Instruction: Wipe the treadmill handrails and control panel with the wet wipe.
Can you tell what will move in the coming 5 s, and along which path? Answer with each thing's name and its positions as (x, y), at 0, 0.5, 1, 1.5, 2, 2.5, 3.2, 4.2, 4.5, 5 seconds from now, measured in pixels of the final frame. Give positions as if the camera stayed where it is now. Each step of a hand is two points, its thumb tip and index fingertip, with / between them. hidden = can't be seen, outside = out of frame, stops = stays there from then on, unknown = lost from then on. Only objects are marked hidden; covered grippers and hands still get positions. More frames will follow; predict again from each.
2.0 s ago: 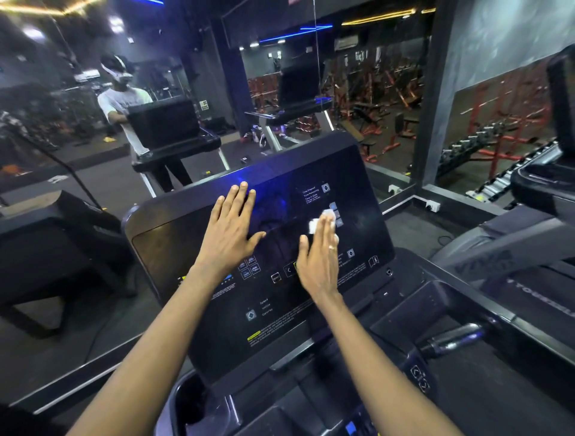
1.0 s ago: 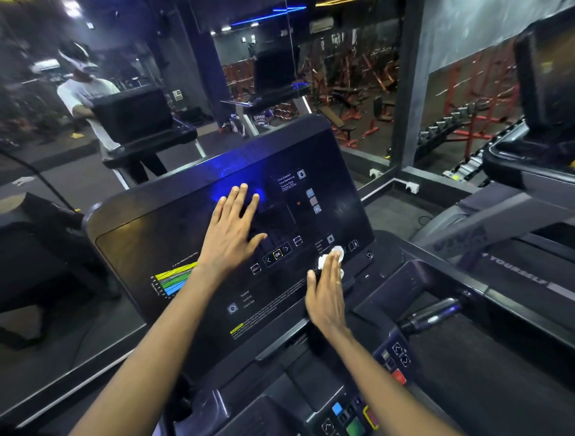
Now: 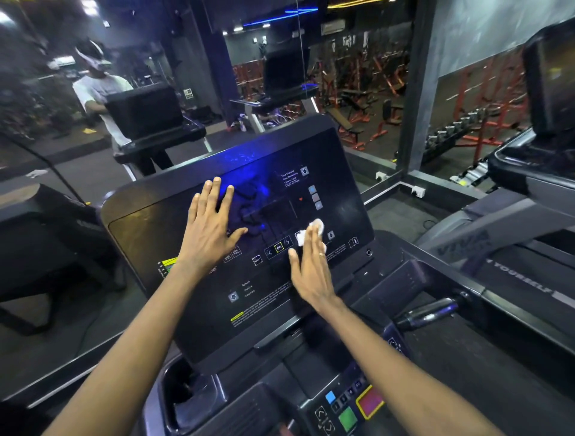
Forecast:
white wet wipe: (312, 233) (272, 170) (284, 150) (299, 225) (310, 272) (242, 191) (240, 177) (279, 210) (251, 206) (276, 273)
left hand: (241, 230)/(225, 188) (226, 231)/(204, 188) (217, 227)/(201, 189) (237, 246)/(224, 201) (241, 259)/(230, 218) (204, 249)/(180, 206) (199, 245)/(176, 206) (225, 258)/(207, 216) (228, 260)/(210, 218) (244, 275)/(234, 232)
right hand: (291, 248)/(310, 225) (252, 187)/(270, 162) (278, 170)/(288, 149) (284, 239)/(302, 215) (284, 283)/(308, 261) (227, 214)/(242, 182) (241, 192)/(234, 179) (283, 216)/(282, 210) (259, 215)/(254, 207) (286, 280)/(281, 274)

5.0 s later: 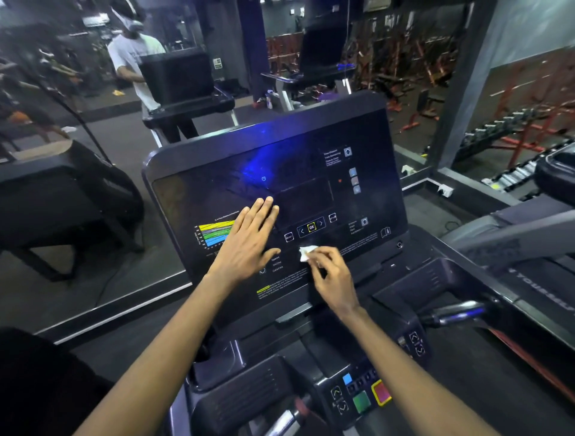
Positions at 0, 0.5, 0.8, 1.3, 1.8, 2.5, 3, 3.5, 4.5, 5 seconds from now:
white wet wipe: (307, 253) (335, 271) (310, 238) (277, 178) (261, 165) (220, 173) (180, 226) (210, 235) (203, 262) (246, 309)
left hand: (277, 250)/(272, 206) (263, 236)/(253, 195) (242, 230)/(219, 189) (224, 236)/(188, 202) (221, 251)/(174, 230) (216, 271)/(177, 252) (204, 283)/(188, 270) (205, 284)/(190, 271) (198, 293)/(200, 282) (200, 290)/(208, 284)
right hand: (317, 261)/(313, 254) (332, 280)/(334, 276) (311, 242)/(310, 238) (278, 200)/(275, 176) (256, 199)/(257, 162) (224, 213)/(217, 172) (203, 258)/(177, 225) (225, 264)/(207, 231) (219, 292)/(199, 260) (264, 333)/(240, 308)

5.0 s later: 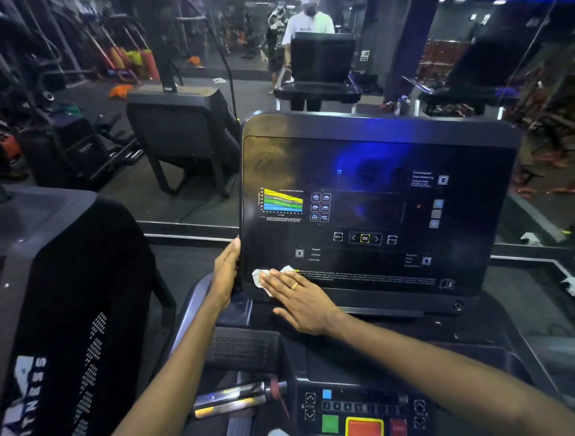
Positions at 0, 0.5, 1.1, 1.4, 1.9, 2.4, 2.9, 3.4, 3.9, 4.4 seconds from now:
white wet wipe: (270, 279) (311, 224) (320, 242) (327, 263) (342, 205) (258, 191) (357, 244) (332, 300) (264, 294) (296, 304)
left hand: (241, 243)/(251, 242) (250, 243)/(240, 235) (253, 233)/(244, 224) (250, 233)/(246, 227) (245, 225)/(244, 221) (241, 233)/(238, 220) (287, 268)/(291, 242) (286, 291)/(282, 263) (238, 274)/(235, 255) (255, 303)/(271, 276)
right hand: (274, 307)/(265, 275) (292, 254)/(305, 221) (313, 268)/(322, 238) (317, 285)/(329, 255) (320, 228)/(341, 200) (256, 220)/(262, 186) (357, 260)/(359, 239) (334, 312)/(328, 298) (266, 318)/(261, 291) (310, 326)/(305, 313)

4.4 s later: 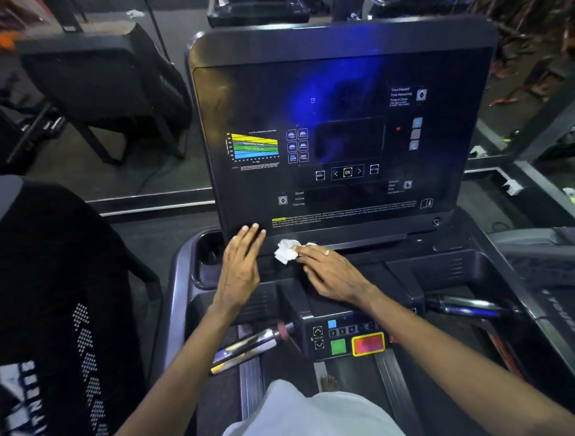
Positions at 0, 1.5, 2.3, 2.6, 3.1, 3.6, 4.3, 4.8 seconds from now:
white wet wipe: (287, 251) (404, 227) (451, 215) (451, 215) (457, 210) (466, 247) outside hidden
left hand: (245, 259)/(257, 229) (305, 256)/(304, 236) (316, 251)/(309, 233) (320, 258)/(327, 234) (335, 261)/(345, 236) (383, 247)/(391, 233) outside outside
right hand: (305, 268)/(298, 257) (381, 242)/(402, 232) (422, 228)/(447, 220) (426, 228)/(449, 218) (449, 217)/(454, 210) (474, 251)/(462, 243) outside unknown

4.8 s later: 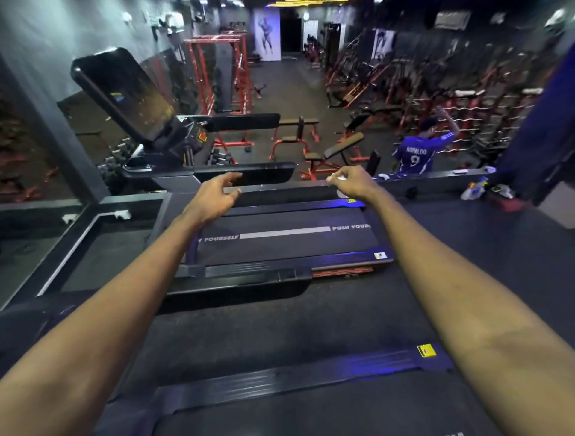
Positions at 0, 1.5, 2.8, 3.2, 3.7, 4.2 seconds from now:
white wet wipe: (338, 183) (360, 107) (314, 119) (299, 112) (269, 111) (251, 108)
left hand: (240, 192)/(244, 176) (314, 111)/(309, 104) (293, 128)/(289, 122) (290, 120)/(281, 119) (265, 122)/(258, 118) (265, 125)/(255, 124)
right hand: (328, 179)/(331, 183) (358, 106)/(355, 107) (313, 121)/(311, 122) (299, 113)/(296, 114) (269, 113)/(267, 114) (255, 110)/(250, 112)

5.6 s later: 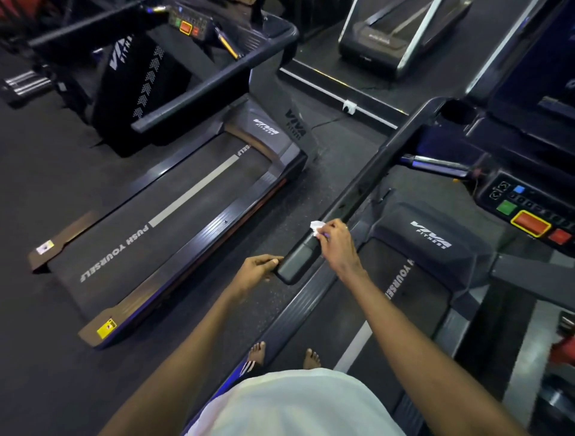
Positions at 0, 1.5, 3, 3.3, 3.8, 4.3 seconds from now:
white wet wipe: (317, 227) (278, 256) (294, 267) (299, 272) (290, 279) (304, 277)
left hand: (276, 264)/(284, 260) (262, 258)/(272, 265) (279, 263)/(285, 259) (283, 264)/(286, 258) (282, 266)/(288, 258) (287, 271)/(288, 256)
right hand: (317, 237)/(318, 235) (287, 255)/(284, 257) (294, 271)/(294, 272) (301, 270)/(301, 267) (288, 286)/(291, 281) (300, 278)/(302, 274)

